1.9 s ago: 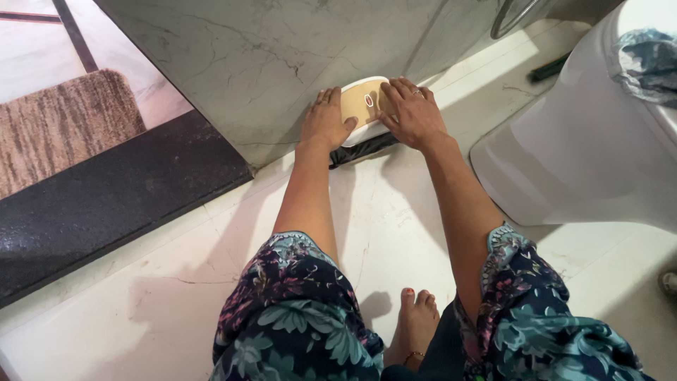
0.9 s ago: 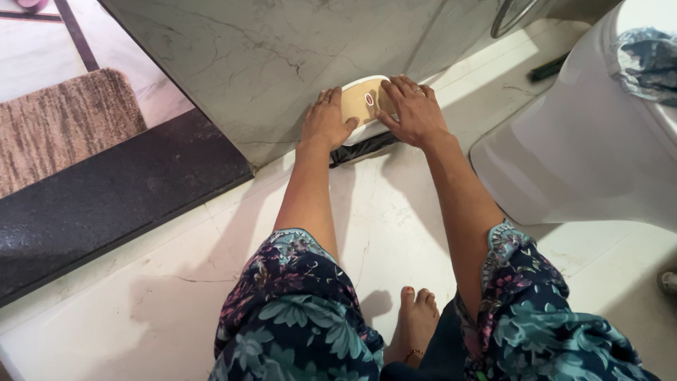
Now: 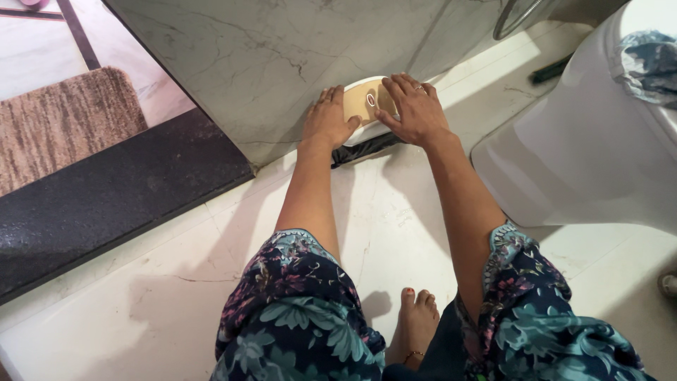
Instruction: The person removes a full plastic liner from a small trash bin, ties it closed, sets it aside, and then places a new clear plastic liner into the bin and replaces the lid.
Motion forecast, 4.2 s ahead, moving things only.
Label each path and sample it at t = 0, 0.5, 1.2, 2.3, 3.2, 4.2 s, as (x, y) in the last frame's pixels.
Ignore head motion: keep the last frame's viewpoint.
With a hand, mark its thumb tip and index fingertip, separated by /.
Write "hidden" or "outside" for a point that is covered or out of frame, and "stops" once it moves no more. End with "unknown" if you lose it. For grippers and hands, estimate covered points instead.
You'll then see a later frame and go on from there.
left hand: (358, 120)/(338, 85) (359, 119)/(338, 84) (359, 119)/(337, 84) (371, 118)/(346, 73) (364, 146)/(345, 77) (357, 152)/(340, 83)
right hand: (378, 113)/(388, 79) (375, 118)/(386, 79) (373, 128)/(382, 84) (400, 137)/(394, 65) (390, 141)/(374, 71) (387, 130)/(369, 71)

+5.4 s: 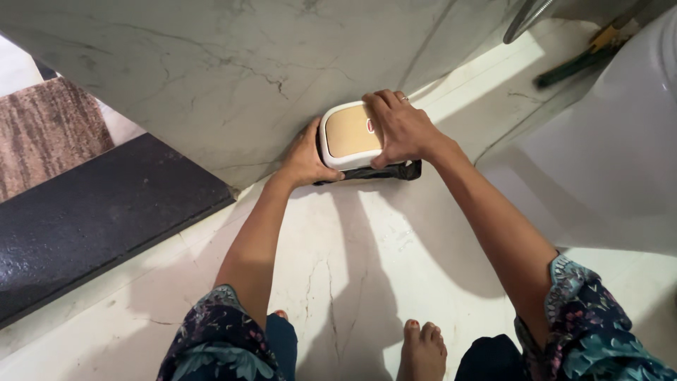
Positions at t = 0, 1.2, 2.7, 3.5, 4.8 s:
white and tan swing bin lid: (362, 131) (412, 99) (455, 188) stops
black plastic bin liner: (372, 173) (372, 173) (365, 147) (358, 145) (350, 155)
left hand: (341, 178)/(324, 117) (349, 183)/(317, 111) (323, 139)/(317, 143) (331, 132)/(317, 140) (313, 120)/(305, 131)
right hand: (379, 165)/(367, 101) (418, 143)/(436, 68) (423, 143)/(420, 137) (408, 125)/(406, 123) (396, 148)/(404, 149)

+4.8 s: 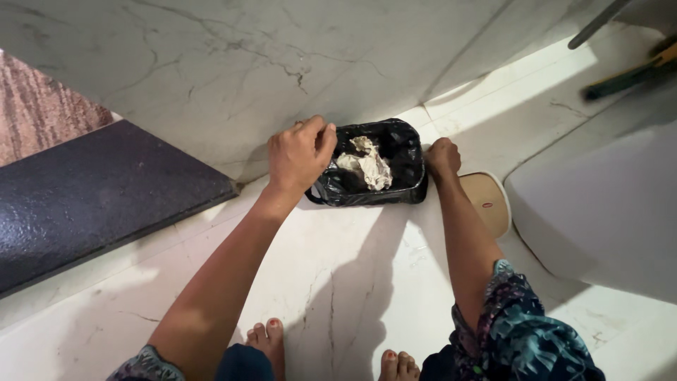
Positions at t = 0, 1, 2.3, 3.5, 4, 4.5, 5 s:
black plastic bin liner: (369, 163) (376, 165) (402, 174) (396, 164) (396, 167) (398, 183) (409, 169)
left hand: (331, 126)/(320, 138) (306, 167)/(306, 165) (352, 152)/(350, 156) (283, 153)/(308, 148) (347, 212)/(346, 199) (348, 250)/(353, 241) (343, 235)/(353, 202)
right hand: (420, 152)/(429, 154) (437, 140)/(435, 132) (441, 132)/(439, 129) (488, 162)/(490, 137) (462, 184)/(455, 179) (463, 185)/(460, 187) (500, 170)/(499, 178)

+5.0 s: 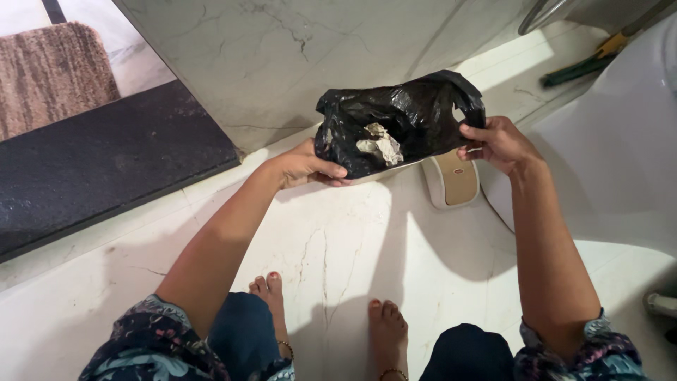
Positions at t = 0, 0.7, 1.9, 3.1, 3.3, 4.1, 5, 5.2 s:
black plastic bin liner: (394, 125) (390, 130) (404, 119) (402, 122) (405, 118) (402, 107) (394, 101) (391, 102)
left hand: (341, 173)/(348, 152) (334, 123)/(315, 111) (340, 108)/(338, 92) (342, 152)/(346, 138) (350, 138)/(352, 113) (362, 161)/(361, 129) (362, 158)/(362, 118) (363, 158)/(362, 120)
right hand: (462, 127)/(462, 135) (441, 91)/(458, 64) (455, 126)/(456, 109) (426, 163)/(420, 150) (419, 169)/(413, 147) (428, 122)/(433, 108) (462, 68)/(476, 65) (438, 95)/(463, 76)

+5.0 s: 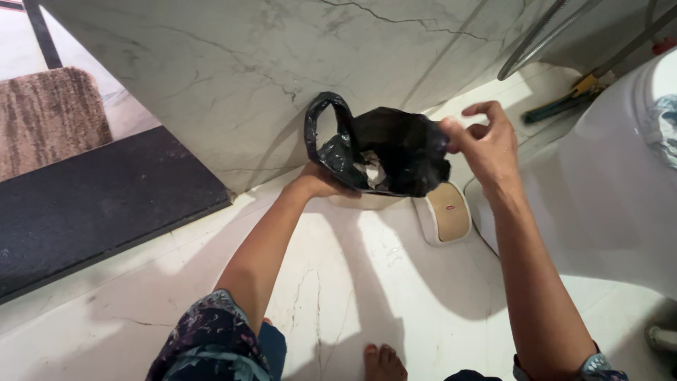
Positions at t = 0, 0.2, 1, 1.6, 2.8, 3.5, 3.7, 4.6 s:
black plastic bin liner: (383, 150) (379, 151) (343, 157) (376, 156) (384, 158) (396, 153) (379, 154) (388, 153)
left hand: (354, 200)/(353, 160) (355, 200)/(353, 161) (359, 206)/(363, 159) (354, 210)/(345, 148) stops
right hand: (447, 121)/(461, 117) (425, 146)/(449, 127) (336, 105)/(327, 104) (433, 80)/(390, 94) (499, 81)/(428, 74) (543, 80)/(460, 67) (505, 70)/(426, 67) (534, 64)/(471, 77)

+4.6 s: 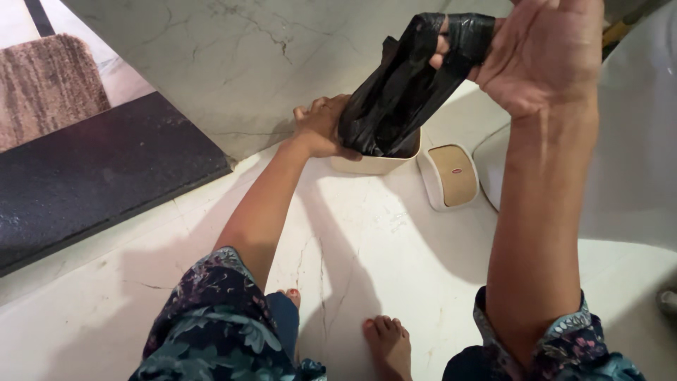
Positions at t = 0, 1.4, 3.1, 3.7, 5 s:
black plastic bin liner: (397, 95) (415, 84) hidden (416, 234) (380, 229)
left hand: (358, 165)/(351, 100) (359, 158)/(335, 77) (522, 113)/(524, 53) (422, 213)/(459, 158) (387, 214)/(391, 205)

